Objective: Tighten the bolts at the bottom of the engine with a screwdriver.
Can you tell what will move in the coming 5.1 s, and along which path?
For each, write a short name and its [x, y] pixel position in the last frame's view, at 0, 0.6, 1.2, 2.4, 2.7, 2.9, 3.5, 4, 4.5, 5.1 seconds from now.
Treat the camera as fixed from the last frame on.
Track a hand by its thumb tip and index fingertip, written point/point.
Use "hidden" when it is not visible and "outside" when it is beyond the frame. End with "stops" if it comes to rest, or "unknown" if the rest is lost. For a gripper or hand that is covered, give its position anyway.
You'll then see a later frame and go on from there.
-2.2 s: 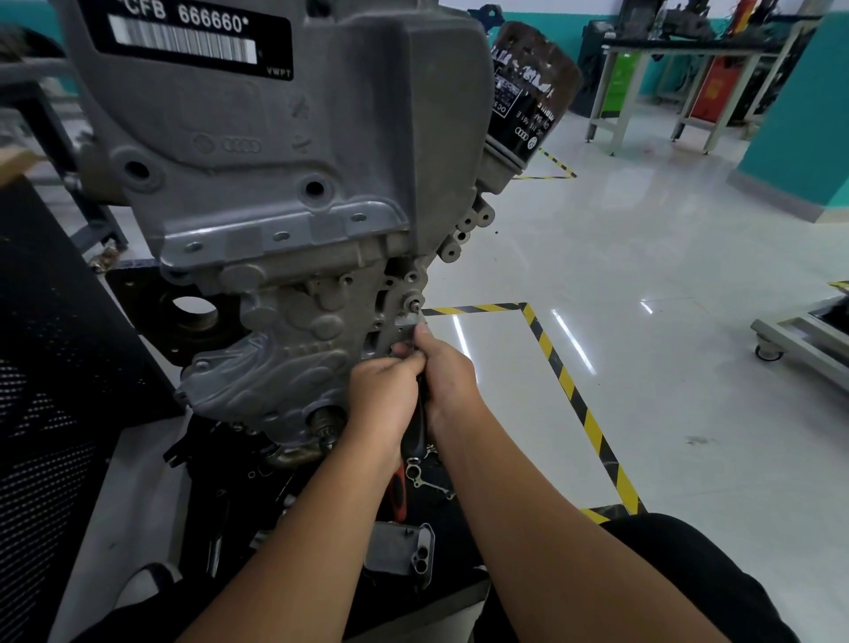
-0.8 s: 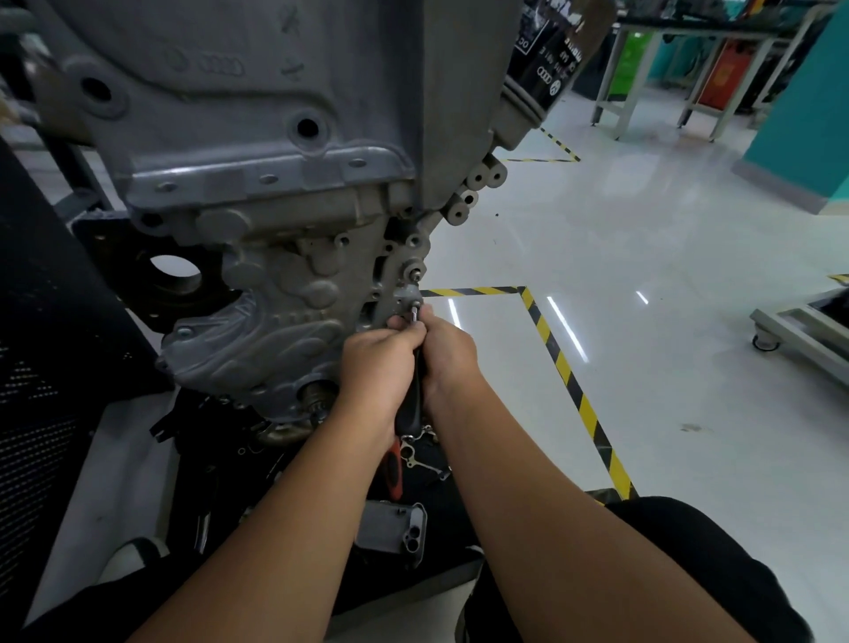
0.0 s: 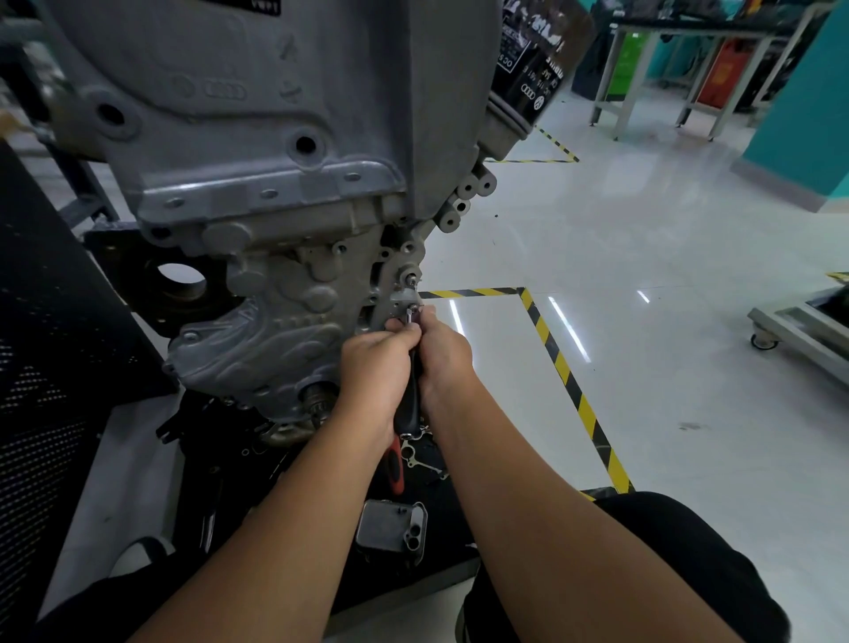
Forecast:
black-handled screwdriver: [411, 388] [407, 383] [405, 379] [388, 373] [384, 370] [392, 372] [407, 372] [405, 374] [395, 380] [390, 377]
red-handled tool: [394, 464] [399, 457] [399, 453] [370, 453] [366, 452] [377, 454] [398, 453] [393, 453] [379, 456] [378, 452]
left hand: [419, 330]/[428, 334] [415, 323]/[412, 338] [409, 312]/[424, 322] [401, 305]/[405, 328] [397, 305]/[407, 320] [413, 304]/[412, 333] [429, 310]/[418, 325] [425, 306]/[424, 323] [417, 321]/[426, 332] [405, 298]/[416, 317]
right hand: [416, 311]/[390, 324] [431, 258]/[420, 287] [415, 279]/[405, 288] [400, 284]/[404, 284] [407, 277]/[398, 293] [416, 267]/[406, 299] [414, 273]/[421, 305] [412, 268]/[416, 309] [416, 271]/[418, 302] [397, 277]/[408, 301]

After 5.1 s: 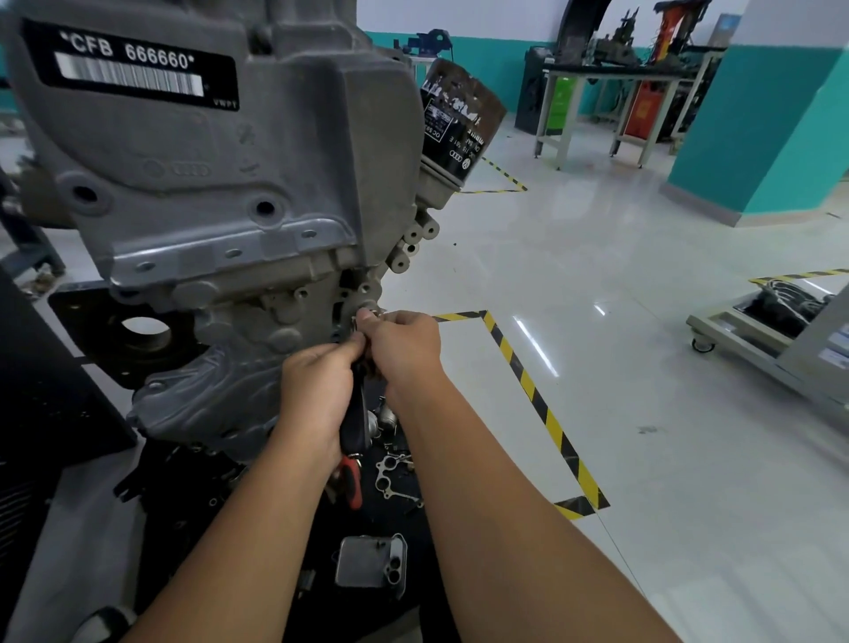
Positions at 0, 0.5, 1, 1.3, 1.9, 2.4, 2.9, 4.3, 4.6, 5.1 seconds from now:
black-handled screwdriver: [356, 408] [354, 410] [358, 403] [356, 405] [358, 411] [366, 409] [375, 413] [377, 384] [371, 387] [366, 381]
left hand: [366, 333]/[377, 350] [365, 335]/[375, 355] [366, 336]/[376, 354] [364, 335]/[373, 362] [368, 338]/[376, 359] [377, 340]/[381, 361] [378, 337]/[383, 372] [364, 333]/[358, 365] [356, 337]/[351, 374] [357, 329]/[356, 366]
right hand: [358, 314]/[369, 336] [368, 306]/[369, 335] [372, 310]/[366, 336] [367, 310]/[366, 336] [362, 310]/[369, 337] [369, 302]/[369, 335] [366, 311]/[368, 335] [382, 302]/[374, 340] [364, 310]/[359, 338] [374, 307]/[351, 329]

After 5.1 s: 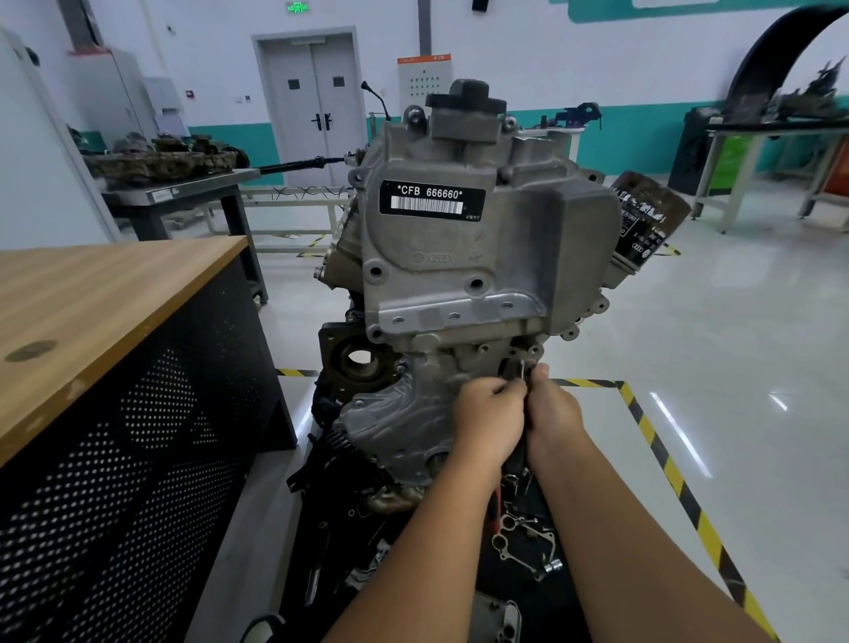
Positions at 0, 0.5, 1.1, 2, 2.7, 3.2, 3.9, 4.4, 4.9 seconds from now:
red-handled tool: [497, 505] [496, 510] [494, 507] [484, 516] stops

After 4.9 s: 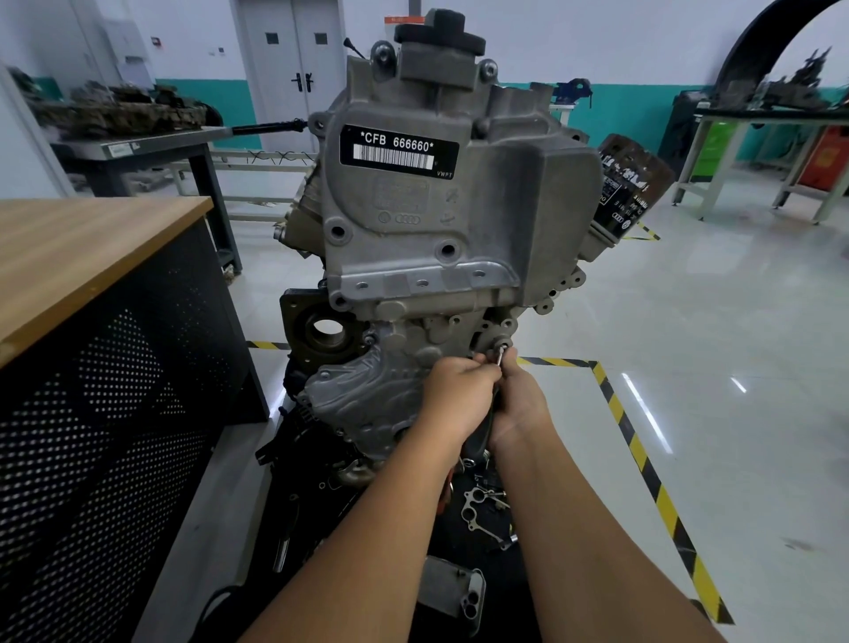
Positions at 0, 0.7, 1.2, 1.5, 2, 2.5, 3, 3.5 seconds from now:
black-handled screwdriver: [486, 419] [486, 423] [486, 425] [487, 426] [487, 425] [484, 423] [458, 447] outside
red-handled tool: [446, 491] [447, 496] [450, 498] [450, 498] [451, 497] [457, 499] [464, 504] outside
left hand: [501, 370]/[500, 388] [498, 374]/[505, 387] [500, 378]/[509, 387] [504, 378]/[514, 381] [496, 377]/[507, 387] [495, 381]/[506, 389] [458, 380]/[483, 393] outside
right hand: [507, 345]/[479, 347] [504, 339]/[481, 352] [500, 348]/[481, 356] [500, 348]/[481, 356] [503, 349]/[486, 354] [501, 359]/[478, 358] [454, 383]/[437, 387] outside

